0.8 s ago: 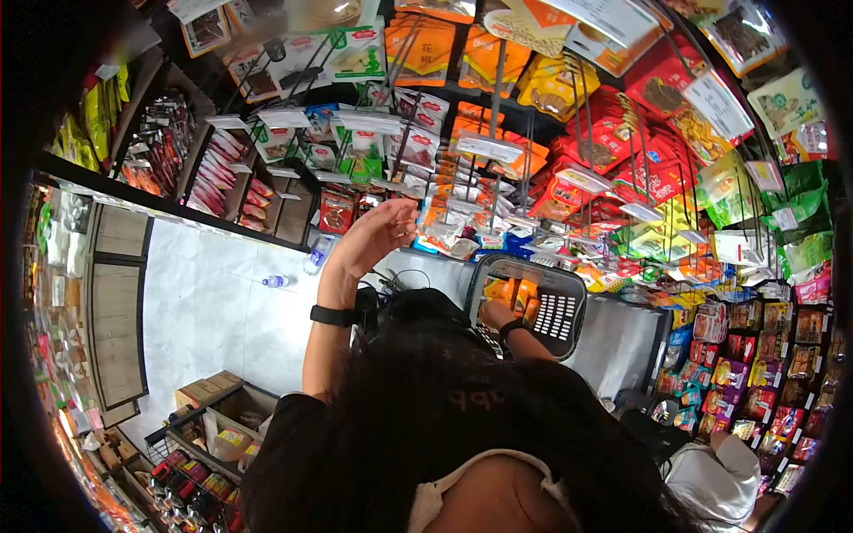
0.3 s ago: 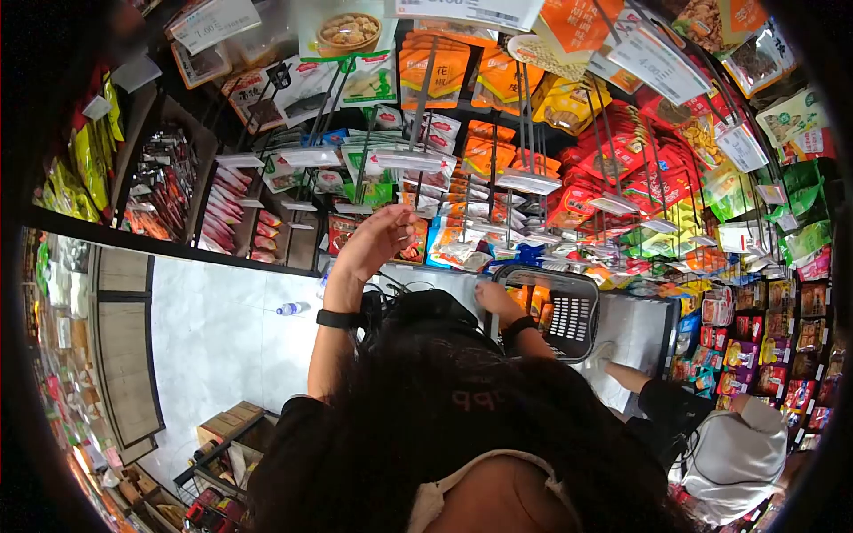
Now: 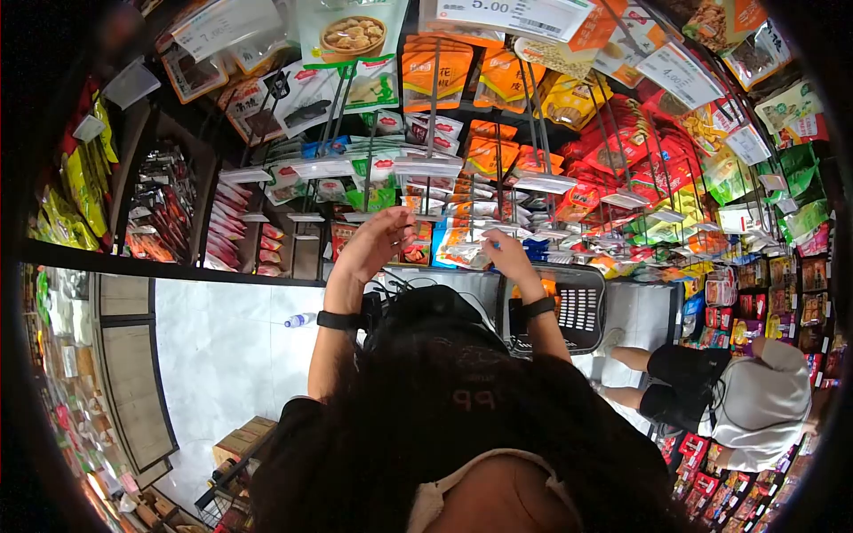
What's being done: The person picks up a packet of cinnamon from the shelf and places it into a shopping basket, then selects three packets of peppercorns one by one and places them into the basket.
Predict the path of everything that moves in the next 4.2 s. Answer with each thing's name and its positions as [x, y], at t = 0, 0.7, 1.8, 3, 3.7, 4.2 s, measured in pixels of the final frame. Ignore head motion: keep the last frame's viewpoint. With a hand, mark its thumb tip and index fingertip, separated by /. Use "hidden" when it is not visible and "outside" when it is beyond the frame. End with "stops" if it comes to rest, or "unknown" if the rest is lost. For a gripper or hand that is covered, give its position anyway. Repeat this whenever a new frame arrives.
orange peppercorn packets: [435, 73] [435, 73] [435, 73] [435, 73] [423, 59] [427, 99]
left hand: [395, 215]/[406, 210] [392, 206]/[402, 201] [421, 214]/[421, 208] [426, 187]/[417, 186] [409, 126]/[391, 94] [420, 116]/[413, 93]
right hand: [484, 245]/[485, 237] [495, 216]/[495, 208] [490, 219]/[494, 216] [468, 189]/[479, 169] [454, 115]/[474, 95] [446, 100]/[457, 96]

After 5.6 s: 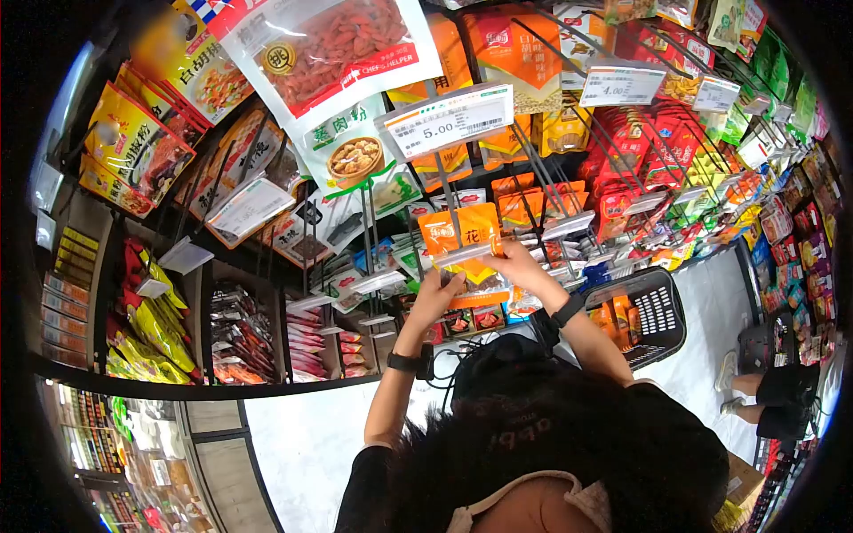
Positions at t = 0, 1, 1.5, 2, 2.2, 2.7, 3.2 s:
orange peppercorn packets: [465, 253] [486, 318] [487, 329] [508, 324] [532, 320] [620, 324] [667, 303]
left hand: [461, 276]/[458, 270] [475, 340]/[475, 331] [480, 350]/[480, 337] [494, 345]/[491, 334] [516, 340]/[513, 328] [587, 351]/[580, 342] [633, 328]/[625, 322]
right hand: [481, 258]/[480, 251] [508, 329]/[514, 322] [515, 339]/[524, 331] [532, 335]/[538, 329] [551, 330]/[555, 325] [623, 333]/[619, 322] [666, 317]/[664, 312]

